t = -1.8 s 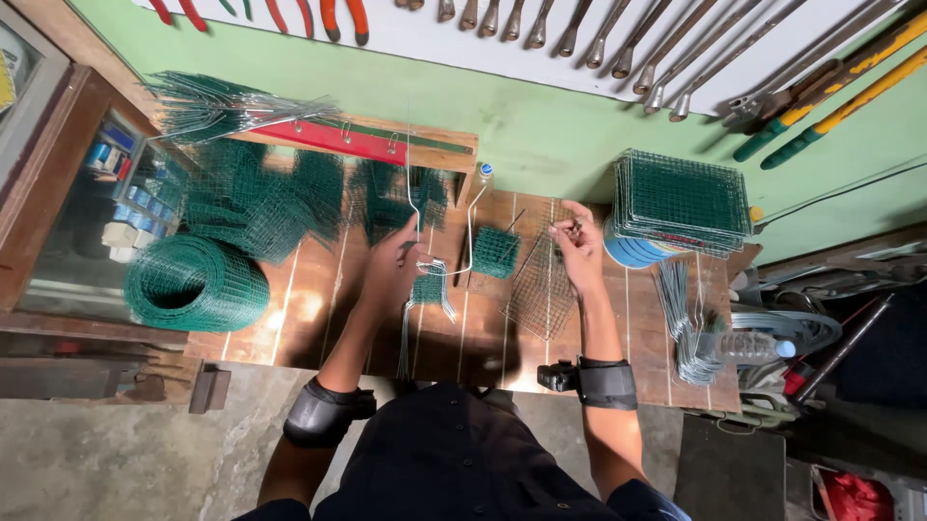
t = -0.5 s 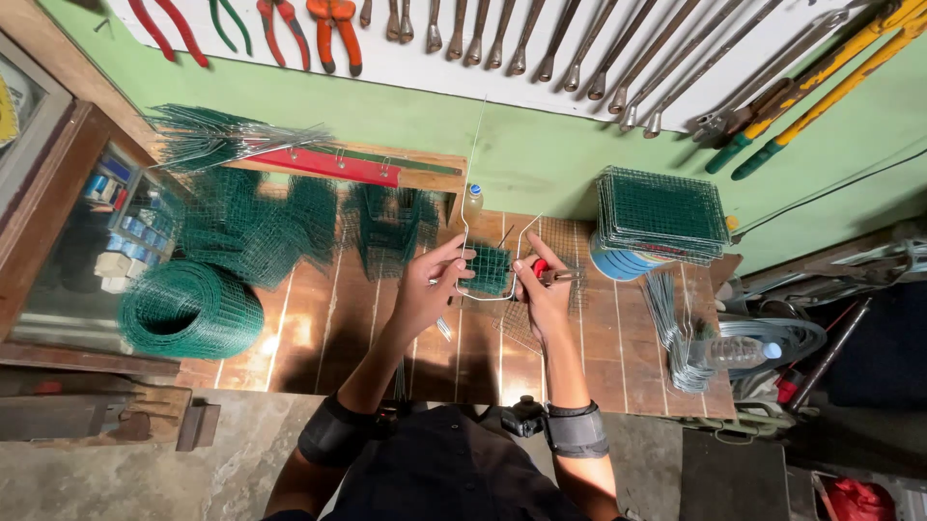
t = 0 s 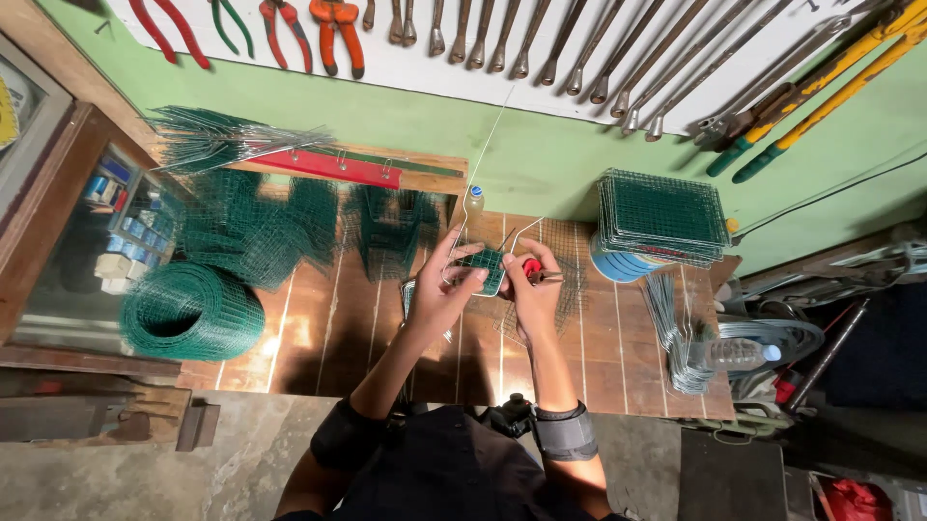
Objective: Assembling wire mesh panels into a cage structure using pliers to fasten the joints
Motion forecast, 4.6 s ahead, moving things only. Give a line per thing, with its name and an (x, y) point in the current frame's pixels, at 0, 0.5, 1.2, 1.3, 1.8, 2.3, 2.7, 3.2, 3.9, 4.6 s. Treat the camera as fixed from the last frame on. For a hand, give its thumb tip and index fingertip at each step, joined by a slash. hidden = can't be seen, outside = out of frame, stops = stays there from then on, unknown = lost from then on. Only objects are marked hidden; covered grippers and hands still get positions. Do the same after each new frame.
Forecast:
bent silver wire frame: (475, 292) (476, 284) (477, 279) (479, 283) (508, 284) (558, 285) (577, 284) (590, 277) stops
small wire mesh piece: (466, 260) (467, 253) (472, 247) (472, 250) (499, 249) (550, 256) (569, 257) (580, 249) stops
red-handled pliers: (536, 272) (533, 272) (530, 277) (532, 276) (562, 274) (611, 277) (634, 275) (642, 274) (627, 283) (618, 280)
left hand: (470, 268)/(457, 225) (483, 274)/(455, 226) (485, 275)/(461, 222) (484, 274)/(460, 221) (516, 277)/(493, 226) (568, 287)/(544, 237) (587, 287)/(562, 236) (596, 279)/(567, 227) stops
right hand: (507, 258)/(518, 243) (507, 257)/(523, 245) (506, 261)/(520, 249) (515, 259)/(517, 251) (540, 258)/(546, 247) (605, 254)/(599, 258) (614, 263)/(612, 259) (624, 259)/(619, 256) (627, 259)/(625, 260) (624, 256)/(633, 269)

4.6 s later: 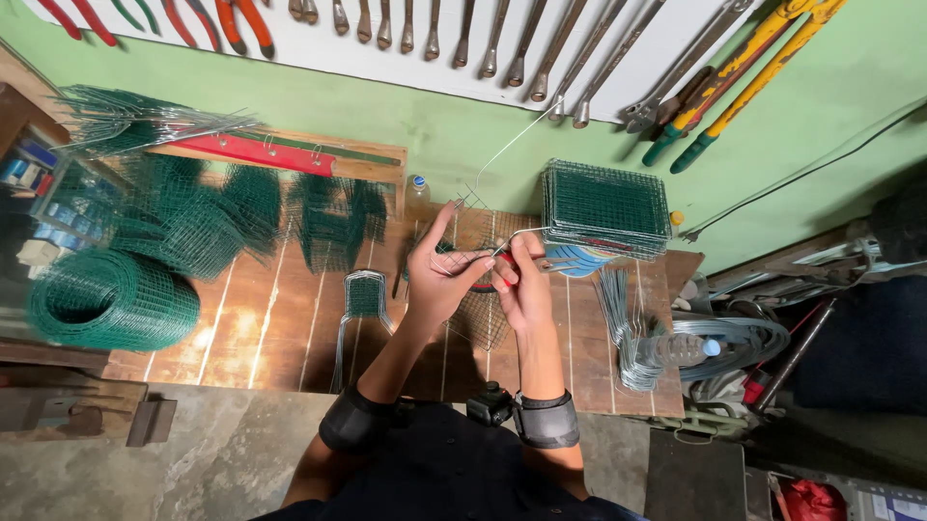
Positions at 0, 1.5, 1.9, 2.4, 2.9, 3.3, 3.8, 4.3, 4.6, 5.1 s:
bent silver wire frame: (484, 259) (395, 249) (380, 251) (380, 257) (386, 256) (383, 262) (388, 268) (380, 239) stops
small wire mesh piece: (469, 230) (378, 224) (366, 226) (364, 233) (372, 234) (374, 231) (377, 239) (357, 225) (364, 231) (364, 233)
red-handled pliers: (514, 263) (431, 254) (415, 250) (414, 252) (418, 250) (424, 251) (439, 241) (426, 256) (408, 255) (410, 259)
left hand: (484, 259)/(454, 202) (392, 253)/(356, 193) (380, 256)/(344, 197) (378, 258)/(346, 201) (386, 263)/(356, 207) (378, 269)/(359, 197) (370, 270)/(375, 210) (368, 247)/(334, 201) (375, 256)/(355, 230) (374, 258)/(358, 234)
right hand: (519, 239)/(529, 252) (433, 248)/(423, 248) (412, 241)/(414, 245) (411, 246)/(408, 246) (414, 246)/(412, 242) (417, 255)/(416, 244) (414, 257)/(428, 238) (430, 240)/(414, 247) (416, 242)/(401, 252) (420, 244)/(401, 255)

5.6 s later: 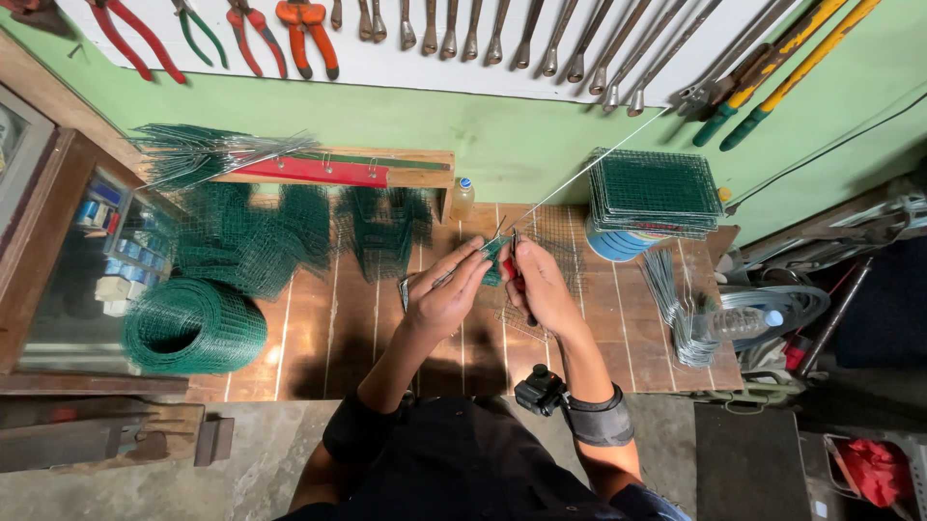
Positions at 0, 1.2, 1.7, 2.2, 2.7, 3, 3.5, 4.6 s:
bent silver wire frame: (490, 243) (481, 264) (481, 271) (489, 281) (505, 275) (541, 269) (579, 249) (615, 249)
small wire mesh piece: (474, 243) (463, 240) (465, 241) (475, 247) (490, 241) (528, 238) (566, 230) (605, 211)
red-handled pliers: (511, 269) (511, 263) (519, 260) (531, 263) (550, 262) (585, 261) (607, 256) (667, 229)
left hand: (487, 265)/(479, 252) (477, 270)/(438, 210) (476, 279)/(439, 212) (483, 289)/(455, 215) (503, 282)/(469, 210) (545, 275)/(507, 209) (564, 245)/(543, 211) (597, 238)/(584, 224)
right hand: (524, 244)/(505, 266) (516, 252)/(515, 276) (515, 261)/(516, 258) (522, 270)/(526, 273) (543, 270)/(539, 252) (582, 251)/(578, 251) (604, 239)/(603, 237) (652, 222)/(650, 211)

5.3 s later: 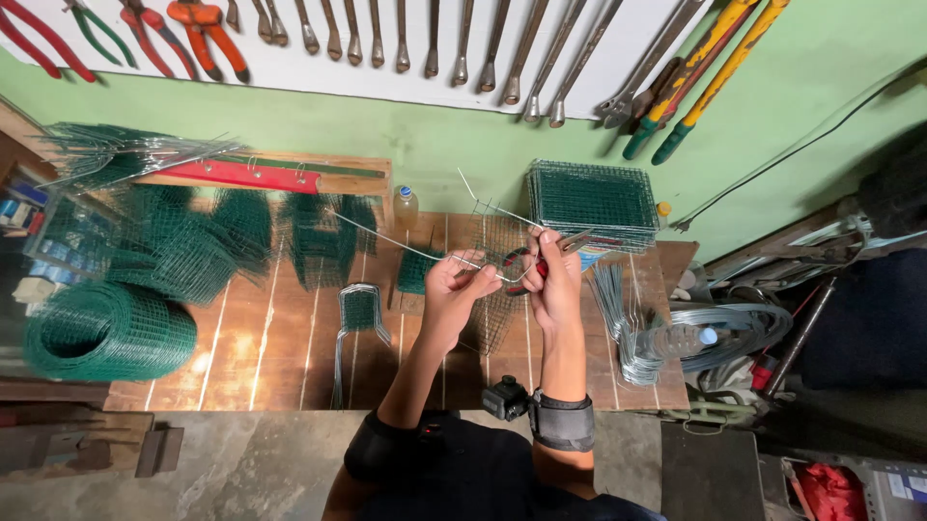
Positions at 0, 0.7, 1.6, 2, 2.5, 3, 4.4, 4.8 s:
bent silver wire frame: (507, 278) (514, 286) (517, 286) (510, 275) (506, 274) (488, 267) (406, 264) (396, 264)
small wire mesh piece: (494, 239) (501, 249) (503, 250) (493, 236) (489, 239) (468, 232) (393, 226) (380, 225)
red-handled pliers: (540, 265) (545, 267) (544, 267) (542, 265) (540, 264) (532, 274) (440, 279) (432, 278)
left hand: (489, 269)/(484, 256) (501, 278)/(493, 263) (503, 279)/(495, 264) (492, 268)/(482, 253) (489, 270)/(481, 249) (472, 266)/(459, 245) (391, 258)/(385, 239) (382, 261)/(374, 241)
right hand: (547, 236)/(534, 236) (551, 242)/(546, 250) (546, 246)/(538, 237) (522, 263)/(538, 222) (520, 263)/(533, 223) (506, 268)/(507, 252) (414, 274)/(423, 262) (405, 273)/(402, 261)

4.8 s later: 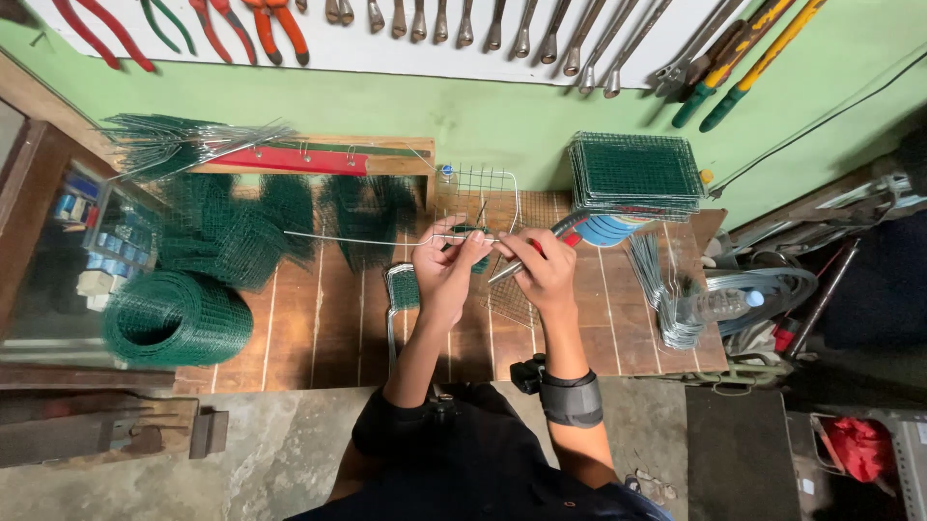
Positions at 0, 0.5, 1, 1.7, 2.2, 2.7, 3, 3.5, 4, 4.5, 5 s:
bent silver wire frame: (492, 239) (483, 239) (478, 240) (475, 240) (469, 242) (473, 243) (472, 243) (473, 241) (473, 247) (477, 238) (466, 232)
small wire mesh piece: (477, 201) (464, 202) (459, 205) (452, 206) (448, 208) (450, 209) (446, 213) (451, 208) (455, 212) (458, 202) (453, 220)
red-handled pliers: (533, 252) (524, 246) (510, 260) (486, 259) (479, 256) (481, 256) (483, 252) (492, 247) (508, 239) (503, 239) (478, 271)
left hand: (477, 236)/(465, 217) (466, 237)/(457, 221) (468, 242)/(456, 225) (463, 241)/(449, 226) (461, 244)/(448, 231) (464, 244)/(449, 231) (466, 248)/(447, 235) (462, 244)/(443, 229) (462, 246)/(449, 228) (464, 240)/(450, 220) (461, 241)/(449, 234)
right hand: (503, 248)/(504, 236) (496, 240)/(505, 229) (489, 248)/(487, 250) (488, 257)/(480, 239) (482, 249)/(472, 248) (484, 249)/(477, 245) (484, 250)/(475, 243) (486, 248)/(488, 243) (485, 250)/(495, 235) (489, 240)/(503, 230) (494, 243)/(470, 266)

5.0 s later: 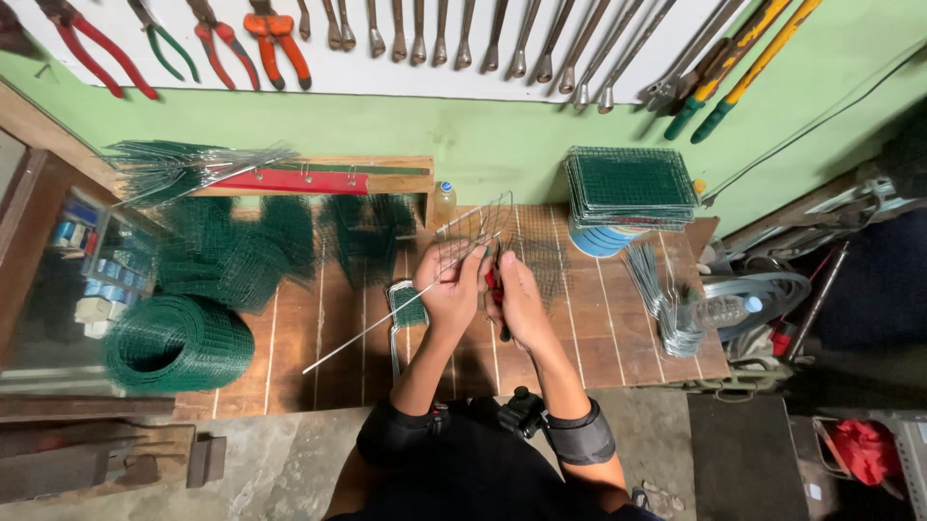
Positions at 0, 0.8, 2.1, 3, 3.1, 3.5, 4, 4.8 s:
bent silver wire frame: (482, 243) (483, 248) (484, 246) (497, 251) (505, 257) (538, 279) (578, 273) (583, 266)
small wire mesh piece: (469, 232) (475, 239) (468, 226) (475, 218) (486, 225) (532, 239) (573, 239) (568, 234)
red-handled pliers: (495, 281) (495, 284) (495, 280) (541, 265) (548, 263) (593, 246) (620, 245) (622, 248)
left hand: (477, 252)/(465, 245) (481, 256)/(475, 250) (480, 253)/(464, 246) (484, 253)/(467, 235) (494, 257)/(479, 236) (526, 271)/(518, 246) (565, 269)/(561, 250) (567, 255)/(555, 238)
right hand: (511, 253)/(487, 276) (504, 252)/(485, 284) (502, 256)/(489, 285) (521, 257)/(517, 252) (523, 257)/(521, 245) (575, 240)/(578, 224) (615, 240)/(613, 220) (617, 242)/(616, 230)

